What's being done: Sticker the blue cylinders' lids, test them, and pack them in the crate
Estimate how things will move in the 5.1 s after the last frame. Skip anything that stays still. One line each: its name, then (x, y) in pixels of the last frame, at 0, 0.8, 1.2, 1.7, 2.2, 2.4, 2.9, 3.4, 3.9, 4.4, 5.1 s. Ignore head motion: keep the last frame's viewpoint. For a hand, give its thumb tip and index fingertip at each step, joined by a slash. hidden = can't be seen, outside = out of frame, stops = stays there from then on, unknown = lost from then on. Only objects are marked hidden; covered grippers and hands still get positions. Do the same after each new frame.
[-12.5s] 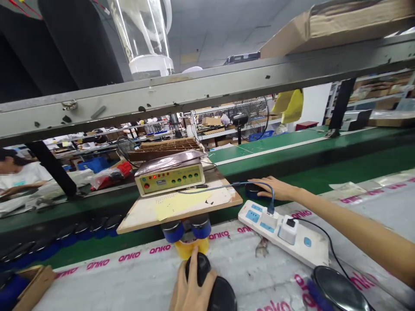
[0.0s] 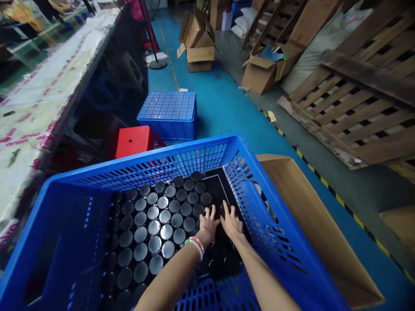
blue cylinders with black lids: (225, 213) (57, 207) outside outside stops
blue cylinders with black lids: hidden hidden hidden hidden hidden hidden (206, 224) (207, 222) outside outside outside
blue cylinders with black lids: hidden hidden hidden hidden hidden hidden hidden (232, 221) outside outside outside
left hand: (217, 233)/(218, 219) outside unknown
right hand: (221, 217)/(223, 207) (25, 222)/(42, 187) outside (64, 204)/(76, 191) (224, 236)/(224, 228) (221, 259)/(217, 242) (222, 254)/(220, 239) (224, 216)/(233, 201) outside/(56, 178) outside outside

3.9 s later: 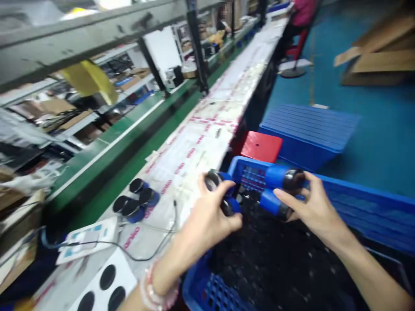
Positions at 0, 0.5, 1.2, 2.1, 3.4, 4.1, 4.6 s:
blue cylinders with black lids: (222, 192) (150, 174) (142, 184) stops
blue cylinders with black lids: (283, 191) (171, 171) (164, 176) (156, 186) stops
left hand: (240, 219)/(235, 186) (160, 183)/(156, 168) (140, 210)/(131, 198) (251, 217)/(252, 204) (343, 287)/(341, 263) (340, 288)/(348, 273) (344, 289)/(344, 275)
right hand: (275, 189)/(295, 173) (162, 173)/(167, 161) (154, 165)/(155, 162) (378, 246)/(376, 244) outside/(354, 285) outside/(353, 299) outside

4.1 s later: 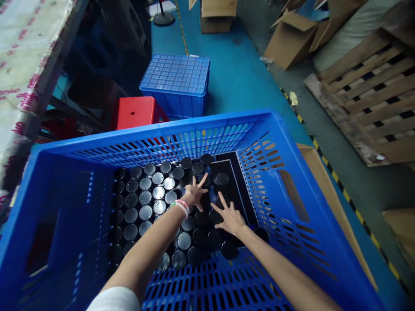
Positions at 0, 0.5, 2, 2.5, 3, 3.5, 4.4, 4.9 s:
blue cylinders with black lids: hidden (200, 191) (191, 193) outside outside outside outside hidden
blue cylinders with black lids: hidden (231, 205) (227, 189) outside outside outside outside outside
left hand: (203, 204)/(208, 189) (204, 204)/(206, 192) (200, 214)/(196, 189) outside outside outside outside outside/(8, 223)
right hand: (219, 224)/(213, 204) (228, 216)/(226, 200) (218, 201)/(223, 183) outside outside outside outside (222, 217)/(225, 211)

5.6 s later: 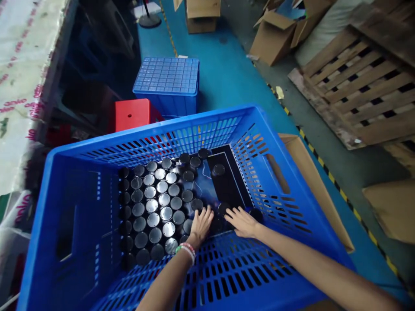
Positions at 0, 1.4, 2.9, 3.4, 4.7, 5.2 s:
blue cylinders with black lids: (202, 219) outside hidden hidden hidden hidden
blue cylinders with black lids: (233, 216) (79, 208) hidden hidden hidden hidden
blue cylinders with black lids: hidden hidden (187, 162) (192, 177) outside outside
blue cylinders with black lids: hidden hidden (210, 158) (207, 166) outside outside
left hand: (212, 227)/(214, 215) outside (190, 170)/(189, 160) (206, 179)/(197, 167) outside outside
right hand: (231, 229)/(225, 218) (64, 213)/(84, 182) (209, 167)/(211, 155) (203, 163)/(202, 153) outside outside

